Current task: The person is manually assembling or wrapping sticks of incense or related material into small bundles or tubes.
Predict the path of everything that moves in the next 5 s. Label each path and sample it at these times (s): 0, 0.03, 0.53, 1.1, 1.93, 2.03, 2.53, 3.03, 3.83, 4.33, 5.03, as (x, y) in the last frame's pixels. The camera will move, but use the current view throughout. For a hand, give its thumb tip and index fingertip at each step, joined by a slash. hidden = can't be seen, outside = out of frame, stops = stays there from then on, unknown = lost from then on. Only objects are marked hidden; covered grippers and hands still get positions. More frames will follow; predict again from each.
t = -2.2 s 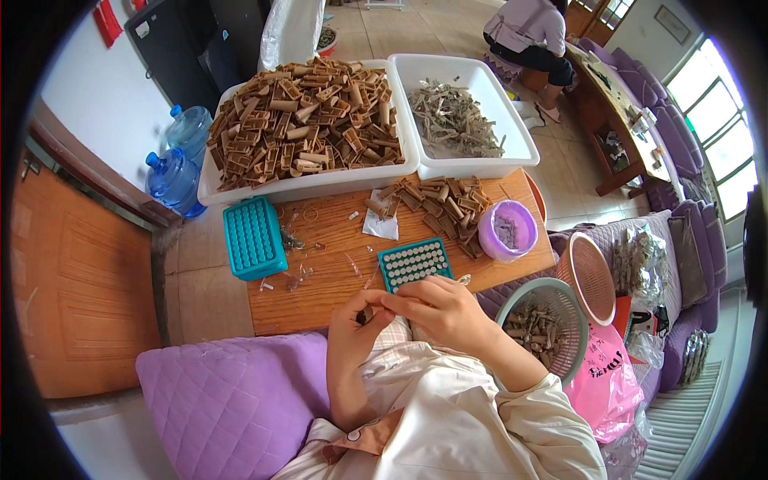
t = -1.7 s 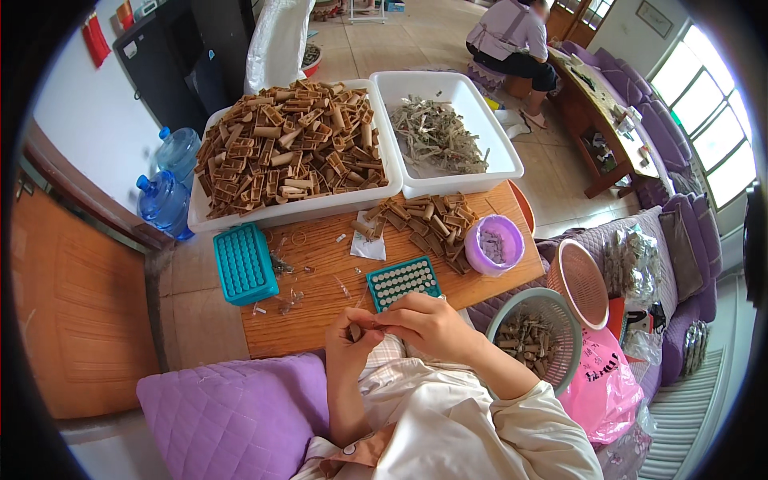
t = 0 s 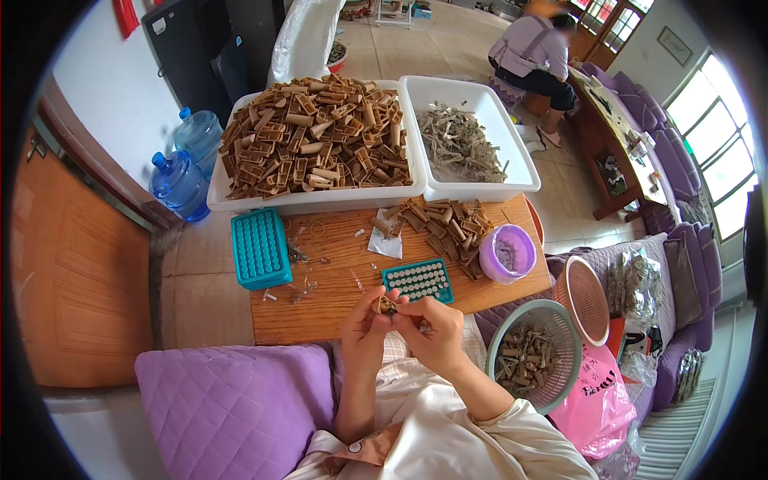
brown plastic half shell with wiring: (384, 305) (385, 307) (399, 309) (395, 305) (385, 308) (384, 303) (390, 300) (395, 298) (397, 301) stops
left hand: (382, 316)/(378, 287) (384, 317)/(380, 288) (391, 318)/(390, 285) (396, 314)/(395, 288) (373, 307)/(371, 283) (372, 302)/(369, 281) (391, 306)/(382, 285) (391, 296)/(391, 279) (396, 300)/(395, 283) (402, 306)/(404, 290) (401, 306)/(405, 292)
right hand: (396, 316)/(402, 312) (397, 316)/(404, 312) (418, 315)/(422, 311) (416, 322)/(405, 312) (403, 321)/(398, 298) (402, 318)/(396, 295) (395, 309)/(391, 283) (433, 288)/(426, 275) (452, 287)/(452, 282) (427, 307)/(425, 298) (446, 288)/(449, 280)

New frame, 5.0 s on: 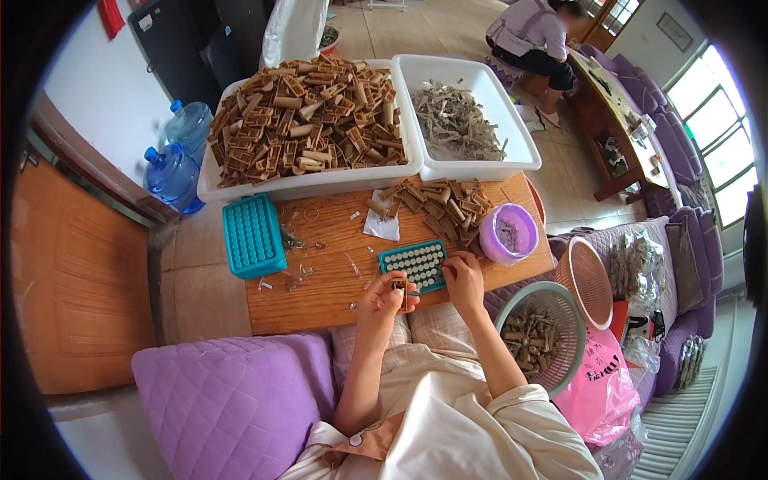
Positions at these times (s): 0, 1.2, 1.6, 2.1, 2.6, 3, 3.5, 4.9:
brown plastic half shell with wiring: (398, 289) (413, 291) (425, 311) (406, 299) (413, 295) (412, 294) (425, 311) (373, 293)
left hand: (399, 290)/(403, 275) (413, 294)/(417, 281) (425, 314)/(436, 305) (404, 289)/(412, 285) (413, 291)/(416, 279) (416, 295)/(418, 280) (430, 318)/(438, 305) (380, 304)/(370, 275)
right hand: (445, 269)/(449, 262) (424, 299)/(425, 293) (434, 313)/(432, 292) (449, 257)/(450, 250) (444, 259)/(445, 254) (425, 292)/(425, 286) (436, 314)/(426, 288) (391, 304)/(393, 287)

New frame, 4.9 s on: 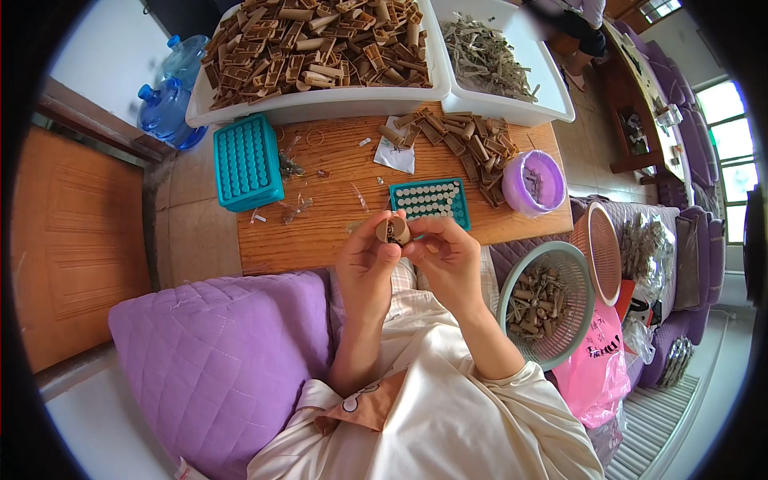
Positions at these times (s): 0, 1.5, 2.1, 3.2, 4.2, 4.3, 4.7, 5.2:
brown plastic half shell with wiring: (385, 232) (400, 250) (361, 222) (391, 222) (426, 245) (425, 244) (431, 249) (425, 243)
brown plastic half-tube cover: (400, 230) (404, 252) (362, 222) (392, 223) (428, 245) (426, 244) (432, 249) (426, 243)
left hand: (394, 246)/(382, 209) (374, 247)/(414, 243) (335, 213)/(364, 205) (379, 223)/(381, 200) (406, 241)/(432, 226) (406, 237)/(426, 224) (416, 234)/(434, 228) (407, 230)/(429, 222)
right hand: (404, 246)/(408, 227) (393, 271)/(410, 261) (533, 179)/(535, 174) (540, 172)/(540, 165) (449, 220)/(450, 217) (452, 227)/(453, 220) (447, 240)/(447, 231) (444, 222)/(445, 216)

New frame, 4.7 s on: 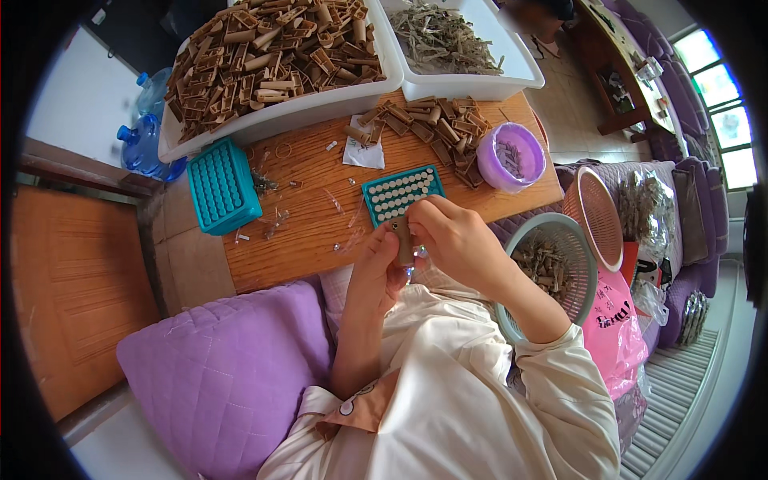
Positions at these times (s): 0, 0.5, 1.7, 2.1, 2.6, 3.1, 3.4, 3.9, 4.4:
brown plastic half shell with wiring: (403, 242) (397, 238) (434, 246) hidden hidden hidden hidden hidden hidden
brown plastic half-tube cover: (404, 242) (398, 238) (434, 246) hidden hidden hidden hidden hidden hidden
brown plastic half shell: hidden hidden hidden hidden hidden (317, 60) (297, 67) (389, 159) (387, 216)
small LED with metal strip: hidden hidden hidden hidden hidden hidden (461, 11) (455, 183) hidden
left hand: (386, 231)/(406, 220) (377, 227)/(400, 215) (417, 234)/(434, 234) (435, 183)/(414, 157) (335, 66)/(307, 59) (325, 67)/(310, 59) (311, 65)/(303, 58) (413, 148)/(416, 136) (414, 215)/(409, 192)
right hand: (418, 231)/(416, 222) (413, 214)/(412, 207) (447, 231)/(448, 225) (558, 225)/(556, 218) (461, 61)/(451, 58) (405, 41)/(400, 41) (461, 6)/(448, 7) (454, 203)/(443, 196) (454, 228)/(460, 176)

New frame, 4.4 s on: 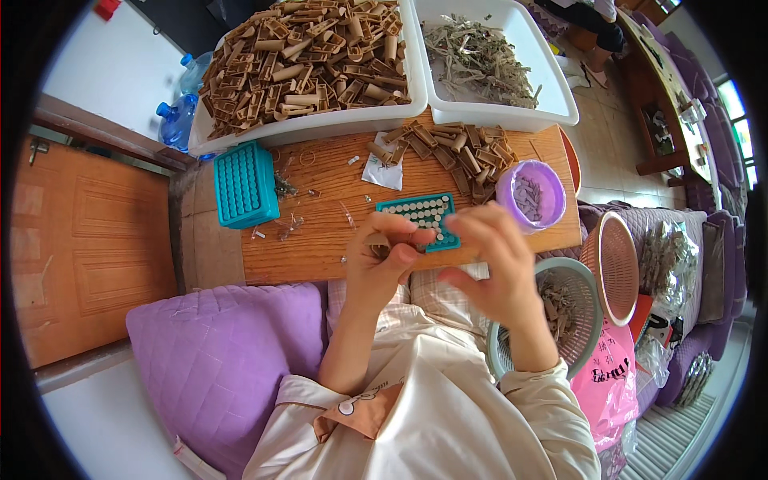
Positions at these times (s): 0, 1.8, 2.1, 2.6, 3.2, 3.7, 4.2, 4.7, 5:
brown plastic half shell: (379, 248) (397, 246) (401, 251) (389, 255) (396, 263) (377, 264) (364, 260) (372, 267) (373, 268)
small LED with metal strip: hidden (402, 251) (404, 257) (394, 261) (397, 264) (377, 264) (364, 260) (372, 266) (373, 267)
left hand: (404, 253)/(407, 227) (397, 257)/(399, 227) (392, 250)/(409, 230) (375, 256)/(375, 229) (396, 270)/(391, 246) (370, 264)/(366, 235) (355, 258)/(354, 235) (367, 265)/(364, 240) (368, 268)/(370, 243)
right hand: (446, 269)/(453, 222) (417, 270)/(409, 257) (423, 272)/(413, 254) (414, 269)/(415, 251) (406, 265)/(411, 229) outside outside outside (442, 429)/(433, 420)

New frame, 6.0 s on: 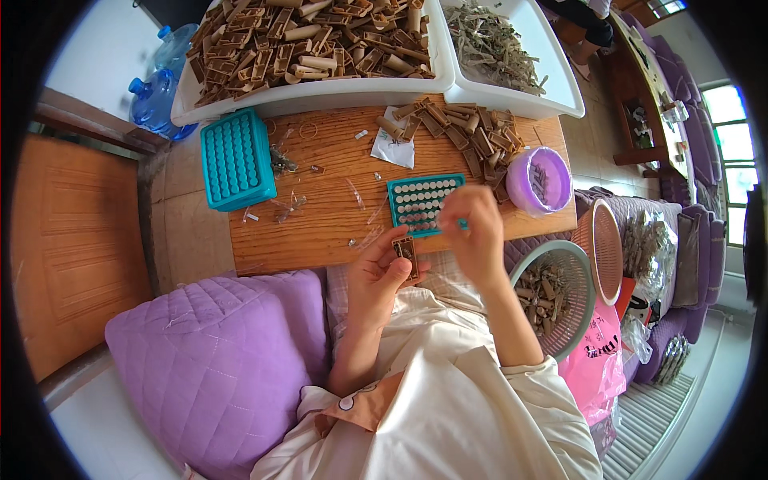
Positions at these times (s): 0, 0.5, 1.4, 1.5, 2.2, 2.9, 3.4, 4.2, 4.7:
brown plastic half shell: (406, 257) (405, 256) (421, 255) (426, 256) (411, 259) (422, 257) (433, 277) (397, 252) (384, 245)
brown plastic half-tube cover: hidden hidden hidden hidden hidden hidden hidden (450, 132) (411, 233)
left hand: (405, 260)/(401, 228) (405, 254)/(410, 236) (425, 263)/(425, 237) (429, 265)/(430, 240) (412, 255)/(421, 242) (425, 265)/(427, 242) (432, 287)/(433, 263) (395, 250)/(399, 231) (374, 250)/(368, 222)
right hand: (441, 219)/(445, 213) (465, 198)/(464, 182) (433, 255)/(435, 250) (437, 254)/(441, 249) (463, 219)/(466, 207) (434, 261)/(437, 252) (450, 272)/(449, 245) (436, 151)/(447, 148) (424, 250)/(414, 219)

